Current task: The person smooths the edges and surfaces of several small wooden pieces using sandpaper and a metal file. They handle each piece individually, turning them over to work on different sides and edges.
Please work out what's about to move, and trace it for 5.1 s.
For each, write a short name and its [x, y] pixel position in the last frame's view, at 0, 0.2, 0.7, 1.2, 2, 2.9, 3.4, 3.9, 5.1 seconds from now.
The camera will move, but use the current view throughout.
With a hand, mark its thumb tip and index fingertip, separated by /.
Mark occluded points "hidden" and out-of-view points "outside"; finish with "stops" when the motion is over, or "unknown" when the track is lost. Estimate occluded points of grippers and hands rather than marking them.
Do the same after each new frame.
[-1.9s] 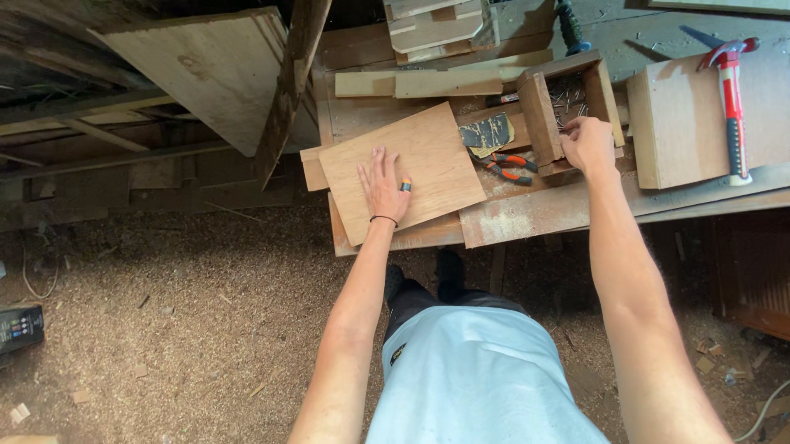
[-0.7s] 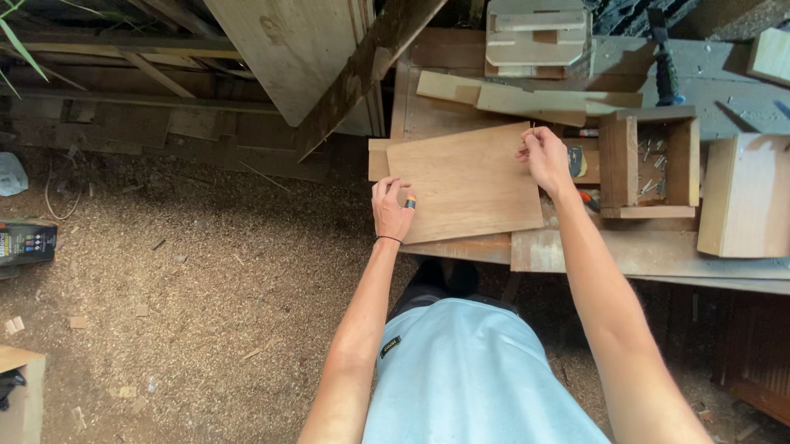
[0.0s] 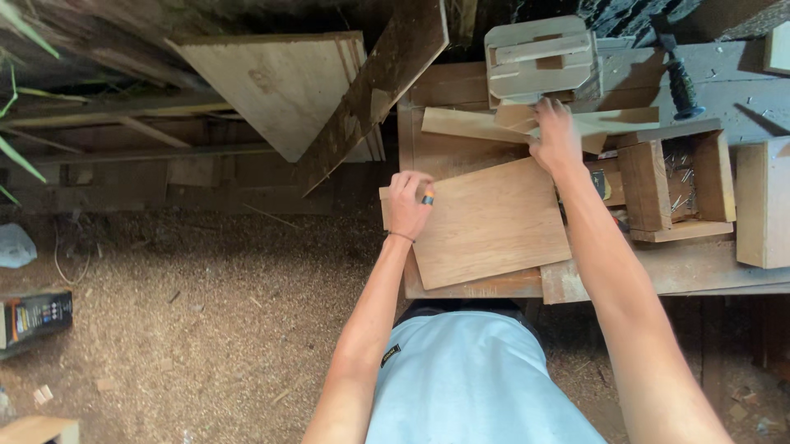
narrow pale wooden strip: [476, 126] [476, 126] [471, 125] [422, 199] [415, 235] [465, 216] [514, 187] [486, 174] [468, 206]
narrow pale wooden strip: [551, 127] [565, 156] [551, 193] [524, 200] [556, 235] [581, 223] stops
worn dark gray and yellow sandpaper: [599, 184] [599, 184] [599, 184] [599, 184] [599, 184] [599, 184] [599, 184] [599, 184] [574, 171]
left hand: [430, 185]/[429, 179] [465, 150]/[471, 130] [477, 138]/[480, 108] [423, 194]/[415, 178] [418, 234]/[409, 220] [479, 233]/[462, 197] [517, 212]/[519, 176] [496, 194]/[491, 167] [483, 222]/[468, 196]
right hand: [531, 138]/[540, 110] [543, 169]/[564, 145] [532, 192]/[564, 191] [518, 190]/[541, 188] [539, 206]/[558, 203] [530, 186]/[549, 185] [526, 190]/[546, 189] [550, 191]/[552, 193] [588, 181]/[586, 166]

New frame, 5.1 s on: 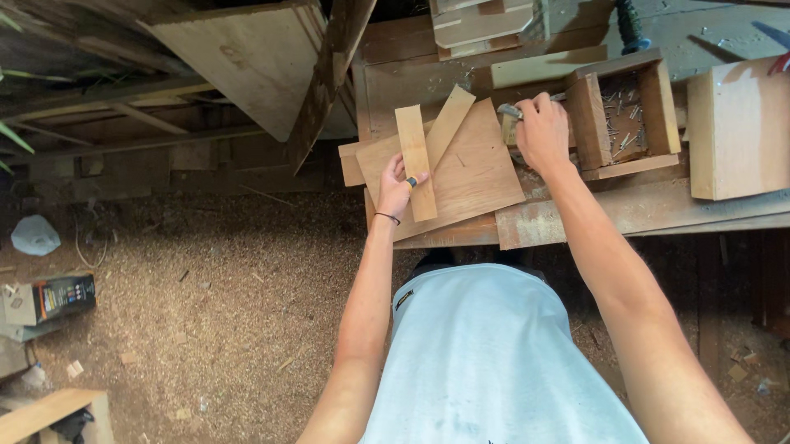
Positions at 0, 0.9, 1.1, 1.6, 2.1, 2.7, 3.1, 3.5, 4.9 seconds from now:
narrow pale wooden strip: [416, 163] [425, 164] [427, 167] [430, 172] [430, 173] [431, 160] [428, 158] [419, 141] [416, 149]
worn dark gray and yellow sandpaper: [511, 116] [442, 165] [446, 163] [450, 166] [448, 155] [450, 150] [464, 150] [467, 137] [448, 184]
left hand: [425, 174]/[412, 151] [431, 199]/[420, 159] [429, 198]/[420, 166] [431, 201]/[424, 169] [429, 204]/[424, 171] [428, 189]/[423, 158] [425, 186]/[422, 156] [441, 164]/[415, 146] [442, 176]/[420, 151]
right hand: [522, 123]/[519, 109] [445, 194]/[435, 143] [455, 186]/[443, 144] [456, 187]/[443, 150] [452, 168]/[454, 151] [466, 165]/[458, 152] [463, 155]/[465, 141] [464, 142]/[471, 134] [468, 170]/[464, 152]

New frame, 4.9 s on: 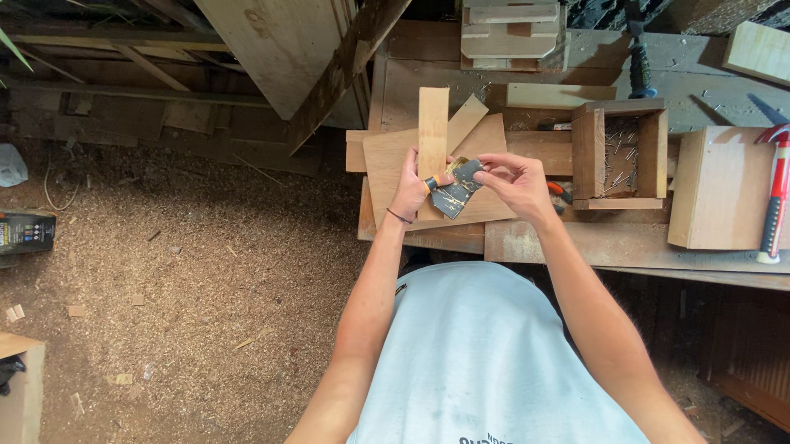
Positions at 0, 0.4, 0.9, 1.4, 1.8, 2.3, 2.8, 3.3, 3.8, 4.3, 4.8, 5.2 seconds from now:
narrow pale wooden strip: [432, 148] [446, 147] [427, 139] [436, 148] [440, 153] [439, 150] [440, 151] [436, 160] [411, 152] [404, 149] [410, 143] [408, 143]
worn dark gray and yellow sandpaper: [457, 187] [459, 198] [459, 179] [467, 183] [474, 181] [473, 175] [490, 159] [462, 176] [431, 175] [417, 131] [415, 139] [430, 123]
left hand: [452, 178]/[435, 150] [462, 182]/[448, 152] [457, 166]/[434, 144] [457, 180]/[445, 141] [464, 175]/[447, 146] [465, 172]/[444, 143] [439, 146]/[448, 148] [431, 196]/[417, 159] [397, 180]/[391, 159] [386, 179]/[378, 172] [386, 178]/[382, 166] [386, 174]/[379, 165]
right hand: [479, 177]/[478, 159] [472, 179]/[484, 150] [470, 188]/[474, 161] [481, 179]/[479, 167] [494, 181]/[481, 169] [480, 179]/[487, 153] [484, 164]/[489, 148] [467, 186]/[454, 171] [440, 186]/[425, 172] [433, 137]/[414, 119] [425, 148]/[407, 131] [439, 131]/[422, 115]

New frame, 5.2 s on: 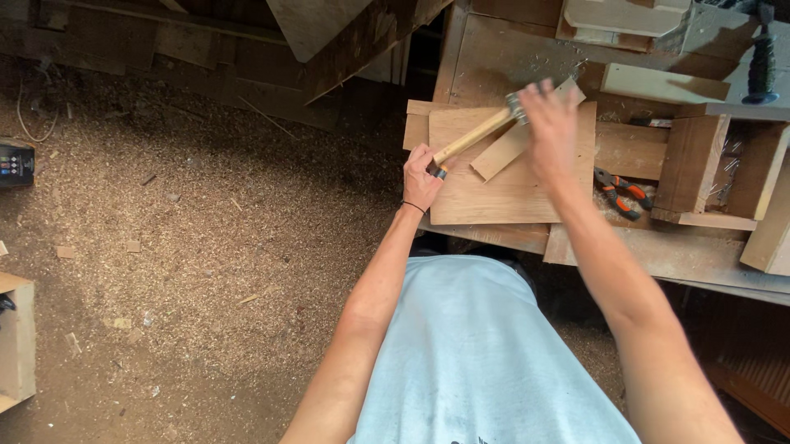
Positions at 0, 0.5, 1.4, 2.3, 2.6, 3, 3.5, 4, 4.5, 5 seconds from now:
narrow pale wooden strip: [486, 127] [490, 123] [488, 117] [477, 111] [468, 87] [485, 105] [476, 98] [465, 97] [460, 95] [450, 91]
worn dark gray and yellow sandpaper: [518, 107] [460, 146] [450, 139] [472, 109] [493, 87] [505, 117] [488, 85] [482, 96] [481, 105] [472, 100]
left hand: [453, 161]/[447, 148] [449, 162]/[446, 148] [444, 155]/[439, 142] [456, 133]/[447, 116] [468, 96]/[460, 79] [480, 103]/[484, 82] [471, 105]/[468, 80] [461, 100]/[455, 78] [455, 97]/[447, 76] [448, 98]/[438, 78]
right hand: [527, 118]/[512, 97] [484, 152]/[463, 130] [470, 145]/[449, 126] [494, 127]/[471, 105] [506, 107]/[497, 74] [508, 115]/[506, 90] [499, 112]/[499, 86] [492, 109]/[486, 83] [489, 111]/[479, 79] [481, 121]/[482, 81]

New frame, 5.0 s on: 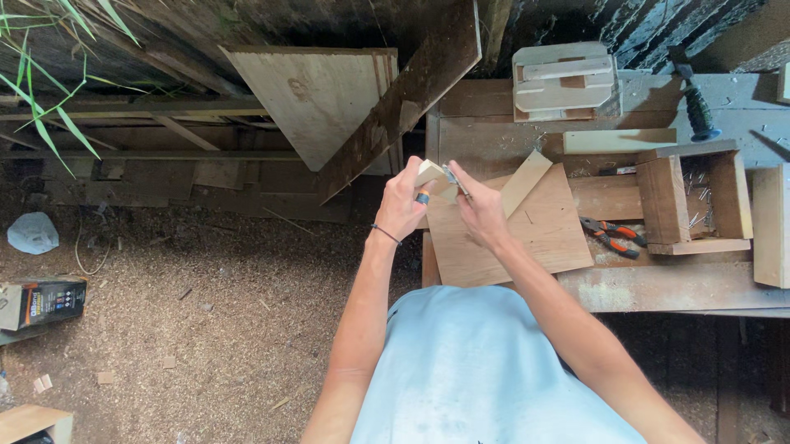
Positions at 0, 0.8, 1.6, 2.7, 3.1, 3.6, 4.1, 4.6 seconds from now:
worn dark gray and yellow sandpaper: [454, 180] [453, 182] [450, 180] [454, 174] [458, 174] [454, 163] [466, 183] [464, 190]
right hand: [466, 196]/[459, 165] [467, 198]/[459, 173] [464, 195]/[454, 170] [463, 185]/[452, 161] [464, 182]/[455, 157] [460, 176]/[453, 155] [469, 187]/[457, 163] [469, 200]/[460, 176]

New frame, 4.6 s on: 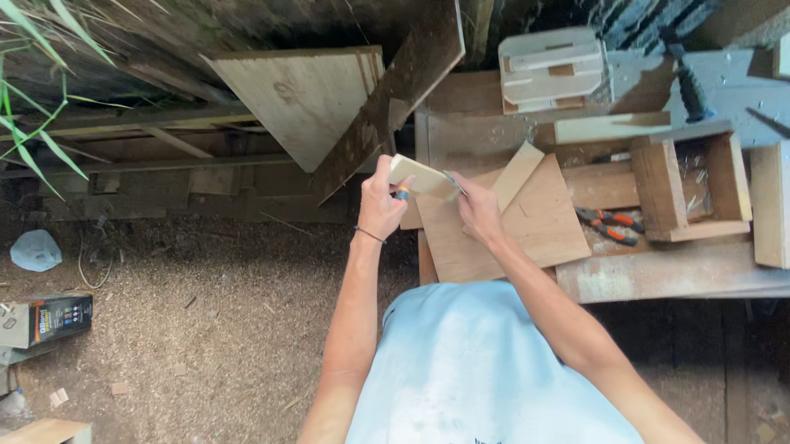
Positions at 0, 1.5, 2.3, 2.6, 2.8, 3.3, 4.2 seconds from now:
narrow pale wooden strip: [421, 178] [411, 193] [452, 177] [477, 160] [477, 167] [475, 177] [482, 176]
worn dark gray and yellow sandpaper: [454, 185] [453, 187] [477, 184] [513, 163] [502, 166] [494, 169] [501, 164]
left hand: [414, 178]/[401, 166] [402, 197]/[389, 189] [460, 175]/[449, 162] [474, 174]/[468, 160] [484, 174]/[477, 162] [487, 179]/[486, 165] [485, 184]/[485, 168]
right hand: [460, 195]/[449, 172] [456, 198]/[446, 174] [477, 183]/[471, 159] [516, 174]/[512, 146] [508, 177]/[500, 149] stops

